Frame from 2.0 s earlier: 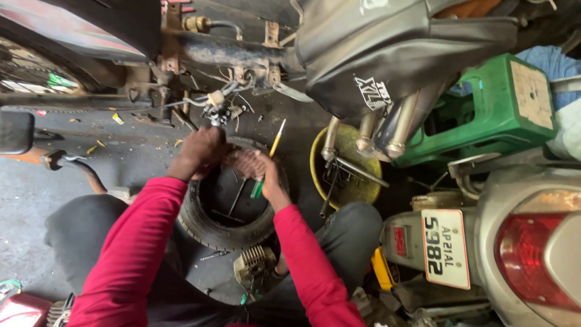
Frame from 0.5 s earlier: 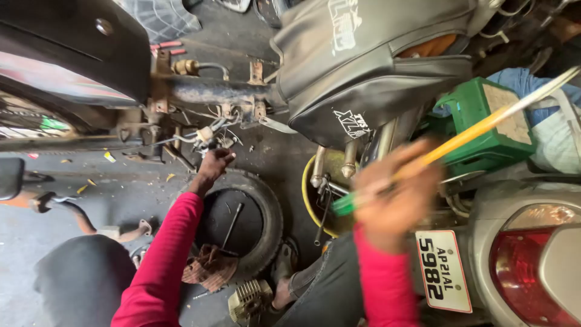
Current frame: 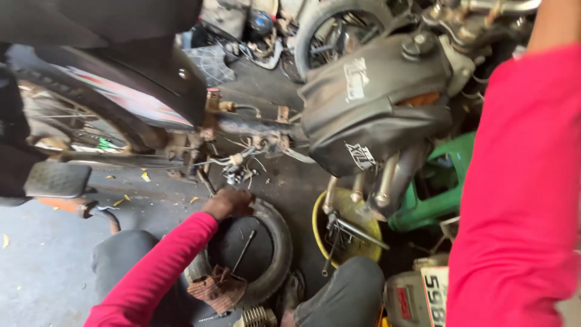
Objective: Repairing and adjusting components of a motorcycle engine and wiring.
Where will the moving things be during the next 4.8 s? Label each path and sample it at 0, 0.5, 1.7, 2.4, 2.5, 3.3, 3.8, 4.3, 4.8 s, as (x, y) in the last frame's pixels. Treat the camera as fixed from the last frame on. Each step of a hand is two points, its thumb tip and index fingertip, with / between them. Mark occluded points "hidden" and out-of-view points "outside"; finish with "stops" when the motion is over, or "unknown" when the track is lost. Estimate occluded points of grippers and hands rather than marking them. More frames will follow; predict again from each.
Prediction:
yellow screwdriver shaft: (415, 196) (354, 214) (275, 184) (278, 172) (280, 166) (290, 158) (289, 165) (286, 167) (284, 171)
green screwdriver handle: hidden hidden (285, 229) hidden hidden (286, 202) hidden hidden hidden
small metal carburetor with cable: (238, 174) (238, 174) (240, 160) (244, 156) (246, 153) (254, 155) (257, 155) (254, 154) (249, 160)
left hand: (255, 212)/(252, 202) (250, 213)/(242, 195) (256, 184)/(258, 167) (263, 173)/(259, 176) (266, 166)/(264, 164) (268, 172)/(270, 169) (267, 172)/(269, 170) (267, 172)/(269, 171) (261, 175)/(267, 177)
right hand: outside (351, 200)/(349, 196) (273, 197)/(268, 197) (277, 186)/(272, 185) (278, 179)/(273, 177) (276, 171)/(275, 169) (276, 176)/(276, 172) (276, 177)/(276, 178) (274, 184)/(277, 182)

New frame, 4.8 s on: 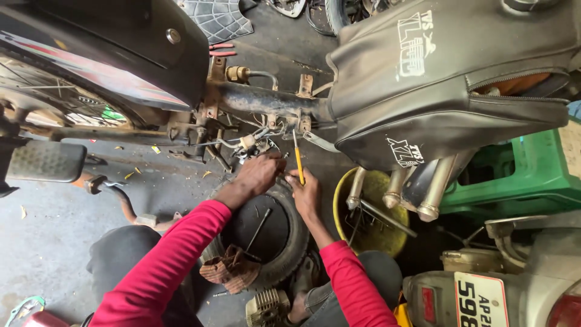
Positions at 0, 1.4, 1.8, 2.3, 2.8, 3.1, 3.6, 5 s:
yellow screwdriver shaft: (299, 163) (297, 162) (303, 163) (284, 167) (289, 165) (291, 160) (288, 160) (295, 153)
left hand: (271, 167)/(278, 168) (259, 168)/(274, 153) (273, 169)/(264, 134) (278, 172)/(263, 132) (269, 161)/(269, 138) (276, 160)/(267, 133) (268, 156)/(255, 124) (268, 161)/(275, 154)
right hand: (287, 177)/(291, 175) (294, 174)/(298, 174) (302, 173)/(306, 170) (293, 178)/(294, 171) (295, 178)/(292, 171) (294, 175)/(293, 167) (290, 173)/(290, 166) (280, 159)/(278, 158)

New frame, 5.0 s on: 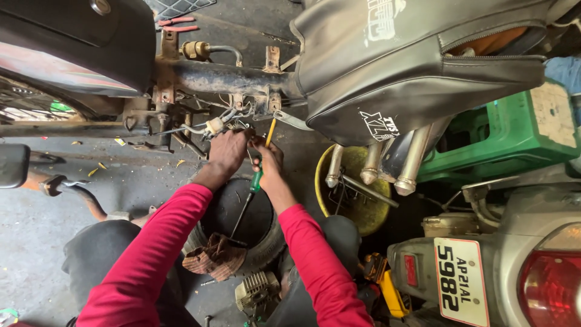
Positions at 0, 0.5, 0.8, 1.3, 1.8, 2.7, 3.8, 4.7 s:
yellow screwdriver shaft: (271, 133) (265, 131) (262, 132) (264, 133) (265, 135) (250, 156) (252, 168) (255, 155)
green screwdriver handle: (256, 182) (252, 181) (251, 182) (249, 184) (252, 183) (258, 204) (256, 196) (285, 201)
left hand: (242, 145)/(250, 136) (241, 135)/(241, 124) (244, 131)/(243, 132) (247, 133)/(247, 138) (244, 133)/(247, 134) (247, 131)/(248, 134) (243, 131)/(248, 132) (241, 130)/(246, 133)
right hand: (256, 141)/(254, 140) (250, 139)/(248, 138) (249, 143)/(246, 141) (250, 144)/(246, 142) (261, 144)/(252, 148) (250, 163)/(244, 160) (255, 161)/(248, 159) (255, 156)/(256, 154)

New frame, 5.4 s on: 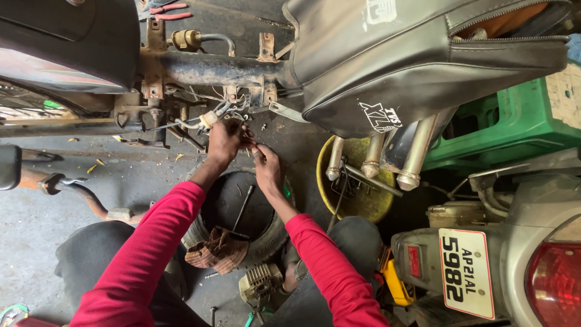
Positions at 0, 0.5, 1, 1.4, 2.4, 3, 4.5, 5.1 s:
yellow screwdriver shaft: (253, 147) (254, 147) (255, 147) (255, 148) (253, 147) (258, 152) (201, 130) (146, 69)
green screwdriver handle: (286, 191) (286, 189) (286, 189) (287, 188) hidden (273, 211) hidden hidden
small metal carburetor with cable: (236, 127) (234, 126) (235, 125) (236, 125) (236, 125) (233, 130) hidden (211, 121)
left hand: (245, 125)/(248, 126) (237, 122)/(247, 121) (238, 124)/(247, 122) (238, 123)/(246, 124) (240, 120)/(247, 123) (244, 129)/(246, 127) (178, 113)/(197, 117) (166, 96)/(178, 98)
right hand: (254, 148)/(256, 145) (254, 148)/(256, 144) (253, 148)/(256, 143) (253, 148)/(256, 144) (252, 149)/(248, 148) (258, 156)/(251, 158) (225, 156)/(218, 155) (224, 181)/(224, 187)

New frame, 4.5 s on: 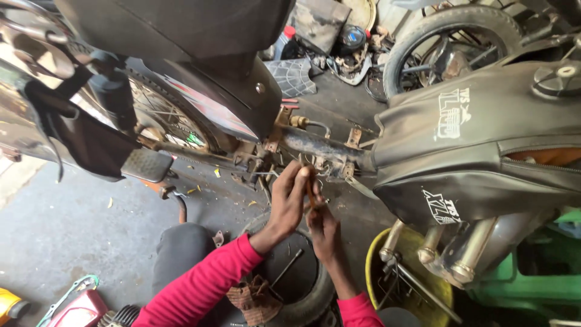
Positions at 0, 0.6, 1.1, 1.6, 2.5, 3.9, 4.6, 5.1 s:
yellow screwdriver shaft: (310, 186) (287, 135) (312, 179) (318, 195) (318, 201) (316, 211) (334, 219) (329, 220)
green screwdriver handle: hidden hidden (355, 219) (355, 220) (342, 223) (319, 261) (331, 271) (329, 274)
left hand: (308, 170)/(317, 176) (292, 155)/(297, 159) (289, 179)/(297, 169) (295, 188)/(307, 181) (309, 194)/(321, 188) (317, 194)/(316, 199) (327, 192)/(324, 194) (317, 200)/(326, 195)
right hand: (315, 212)/(306, 210) (298, 233)/(294, 238) (347, 219)/(357, 210) (349, 218)/(356, 209) (335, 223)/(336, 212) (313, 222)/(306, 216) (334, 225)/(325, 227) (329, 225)/(326, 218)

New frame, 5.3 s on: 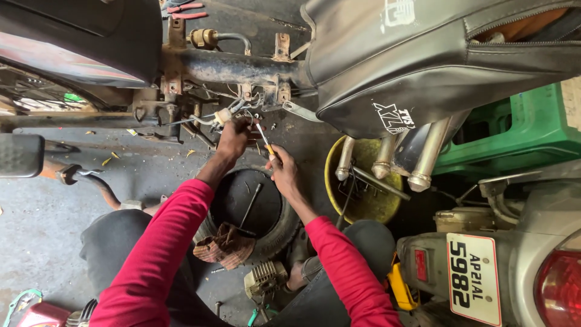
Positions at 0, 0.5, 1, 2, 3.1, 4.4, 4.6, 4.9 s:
small metal carburetor with cable: (241, 124) (242, 125) (240, 126) (235, 132) (231, 133) (235, 132) stops
left hand: (249, 128)/(259, 122) (251, 125)/(259, 122) (250, 124)/(256, 125) (252, 126)/(255, 127) (253, 124)/(253, 134) (249, 123)/(257, 125) stops
right hand: (271, 156)/(267, 146) (267, 155)/(263, 146) (260, 155)/(257, 147) (264, 158)/(260, 151) (264, 159)/(260, 152) (265, 155)/(257, 152) stops

